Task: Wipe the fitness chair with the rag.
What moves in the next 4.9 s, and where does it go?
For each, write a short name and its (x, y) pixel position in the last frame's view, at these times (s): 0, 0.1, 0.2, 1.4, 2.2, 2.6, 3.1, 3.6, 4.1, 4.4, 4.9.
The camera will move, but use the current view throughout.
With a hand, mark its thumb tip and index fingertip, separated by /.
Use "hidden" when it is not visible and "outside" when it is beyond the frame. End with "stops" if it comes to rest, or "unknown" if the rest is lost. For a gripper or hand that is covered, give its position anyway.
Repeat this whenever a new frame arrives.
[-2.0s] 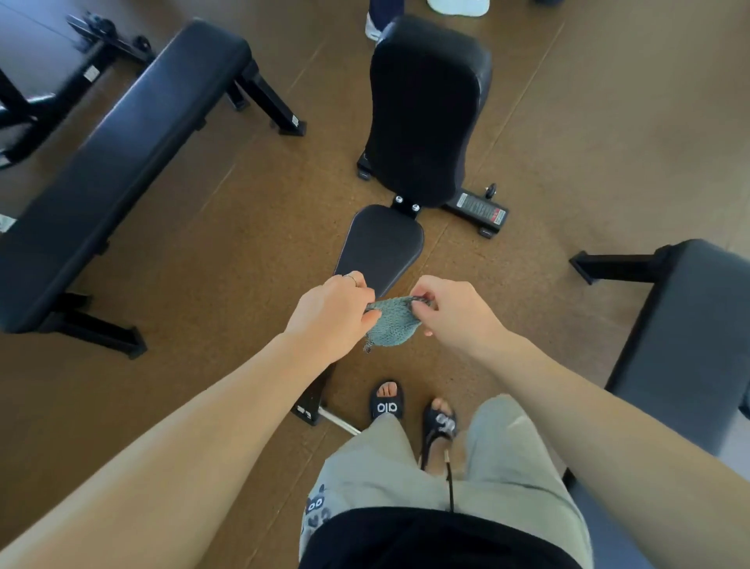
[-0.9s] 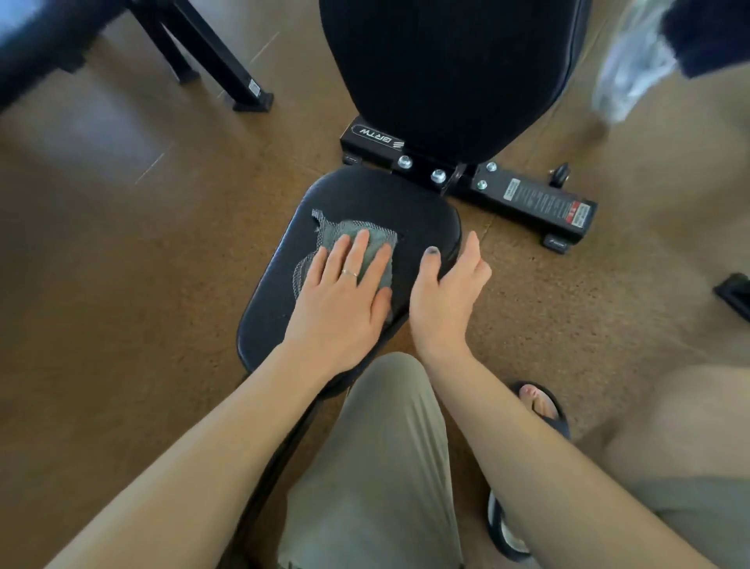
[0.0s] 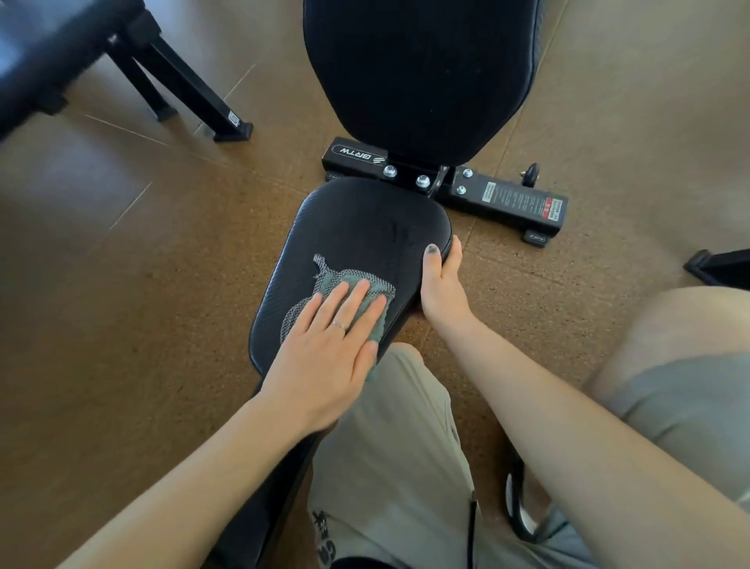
gray-green rag: (346, 305) (352, 283) (351, 274) (292, 306) (294, 285) (301, 286) (386, 260) (383, 283) (369, 295) (354, 304) (359, 290)
left hand: (369, 337)/(374, 295) (378, 303)/(382, 263) (382, 292)/(383, 253) (309, 329)/(306, 286) (292, 271)/(285, 237) (329, 309)/(328, 267) (409, 298)/(421, 261) (400, 327)/(409, 283) (385, 339)/(399, 289) (385, 343)/(389, 297) (393, 326)/(390, 280)
right hand: (432, 247)/(455, 238) (431, 246)/(454, 237) (429, 244)/(454, 236) (424, 267)/(450, 263) (422, 269)/(449, 260) (443, 240)/(443, 249) (455, 253)/(419, 255) (458, 253)/(426, 250) (444, 263)/(413, 273) (433, 273)/(410, 286) (425, 284)/(441, 264)

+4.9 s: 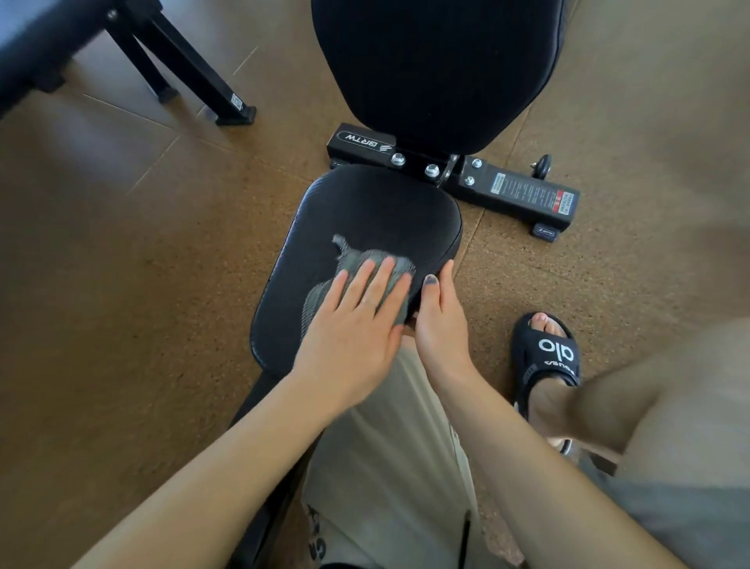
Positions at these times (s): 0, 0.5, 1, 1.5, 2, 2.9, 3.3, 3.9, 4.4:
gray-green rag: (364, 283) (342, 306) (332, 272) (375, 242) (319, 218) (284, 324) (333, 329) (421, 220) (434, 203)
left hand: (400, 321)/(397, 273) (371, 343)/(375, 298) (351, 293)/(357, 254) (392, 263)/(406, 229) (322, 223)/(317, 194) (318, 358)/(307, 317) (361, 370)/(369, 321) (440, 259)/(463, 210) (435, 178)/(424, 195)
right hand: (433, 278)/(450, 258) (423, 271)/(451, 262) (420, 270)/(451, 262) (421, 266)/(451, 262) (417, 265)/(451, 259) (414, 266)/(450, 261) (419, 257)/(446, 260) (486, 226)/(450, 226) (476, 225)/(444, 232)

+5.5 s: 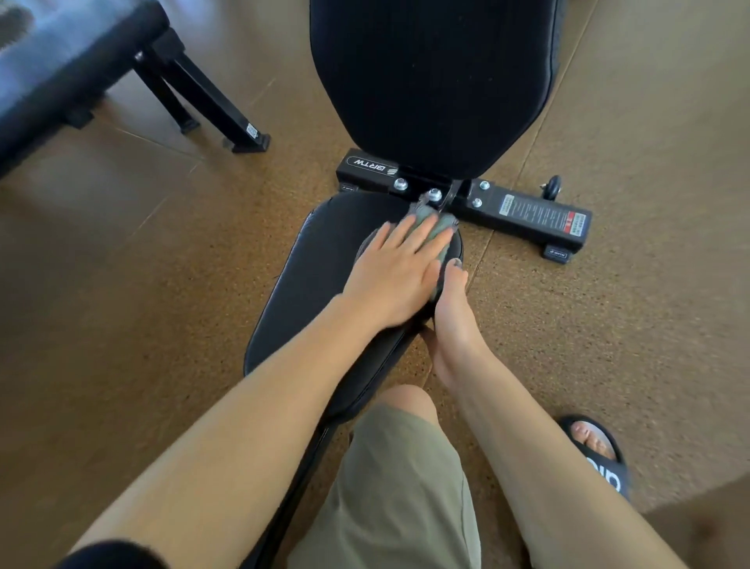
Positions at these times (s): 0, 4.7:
gray-green rag: (422, 232) outside
left hand: (431, 261)/(441, 225) outside
right hand: (447, 257)/(451, 265) outside

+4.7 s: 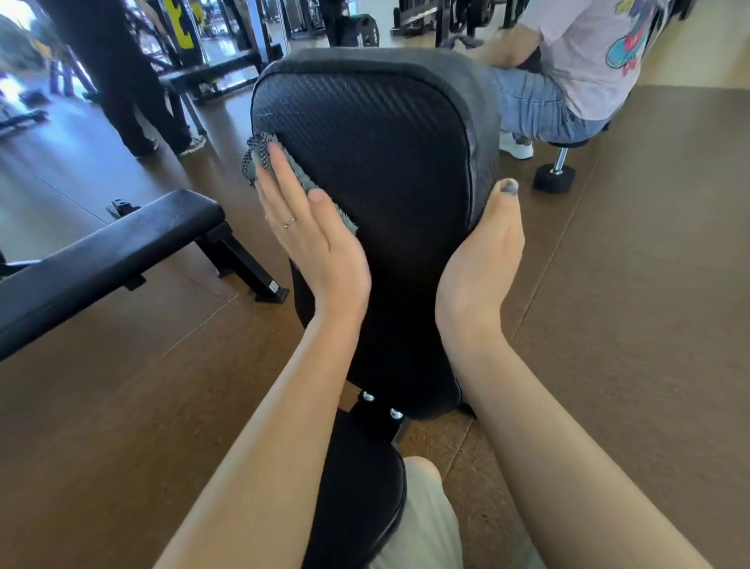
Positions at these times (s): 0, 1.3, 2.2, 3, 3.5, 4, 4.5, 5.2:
gray-green rag: (291, 178) (321, 78) (359, 258) (394, 168) (375, 170) (283, 260) (325, 316) (424, 327)
left hand: (305, 185)/(267, 149) (326, 111)/(312, 47) (392, 286)/(381, 230) (432, 214)/(426, 148) (413, 217)/(408, 154) (310, 259)/(282, 233) (368, 319)/(336, 286) (446, 357)/(459, 320)
right hand: (499, 184)/(461, 187) (504, 196)/(463, 203) (500, 192)/(466, 179) (499, 209)/(469, 221) (501, 208)/(466, 213) (487, 219)/(471, 219) (485, 248)/(452, 243) (486, 246)/(437, 267)

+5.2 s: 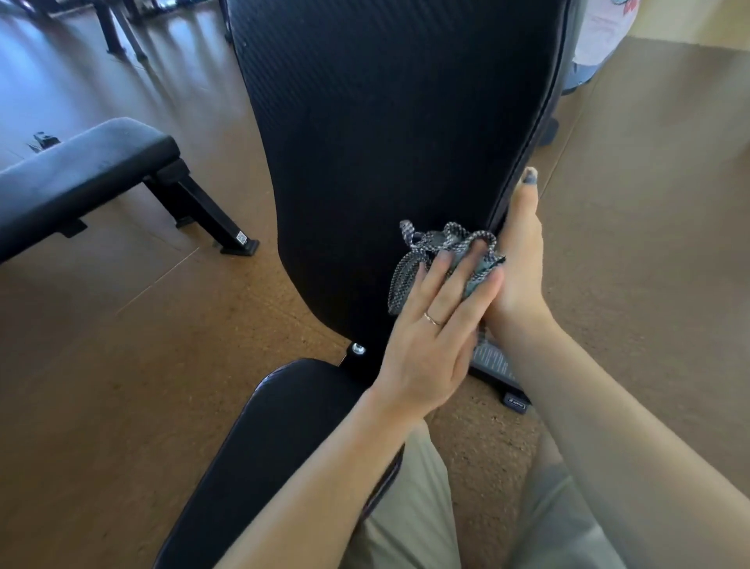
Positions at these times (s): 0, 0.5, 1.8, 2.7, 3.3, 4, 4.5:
gray-green rag: (443, 267) (358, 261) (317, 306) (433, 365) (375, 282) (310, 271) (342, 251)
left hand: (468, 302)/(486, 259) (396, 281)/(379, 242) (305, 317)/(312, 300) (422, 354)/(425, 347) (381, 293)/(387, 299) (301, 278)/(302, 283) (358, 267)/(361, 272)
right hand: (521, 171)/(459, 197) (515, 208)/(459, 230) (512, 220)/(471, 215) (511, 220)/(488, 255) (511, 220)/(496, 257) (510, 223)/(493, 253) (508, 230)/(489, 256)

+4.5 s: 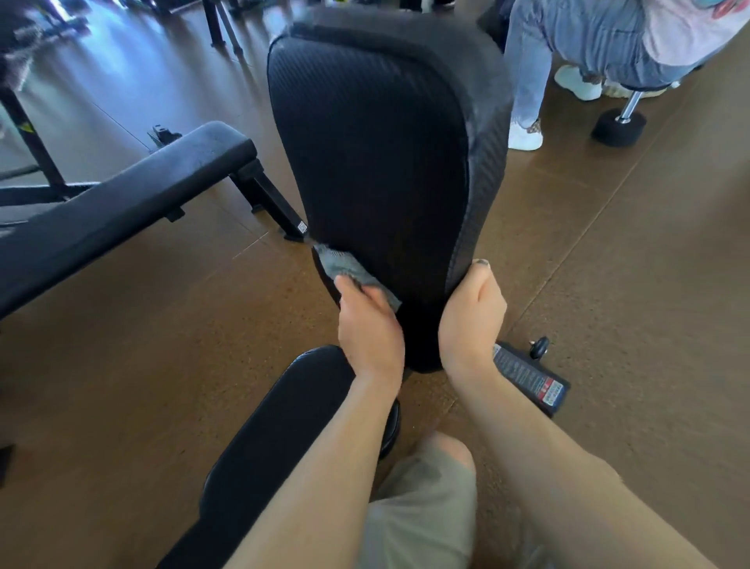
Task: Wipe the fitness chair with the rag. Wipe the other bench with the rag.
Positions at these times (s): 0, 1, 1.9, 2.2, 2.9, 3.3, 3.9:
gray-green rag: (352, 270) hidden outside outside outside outside outside

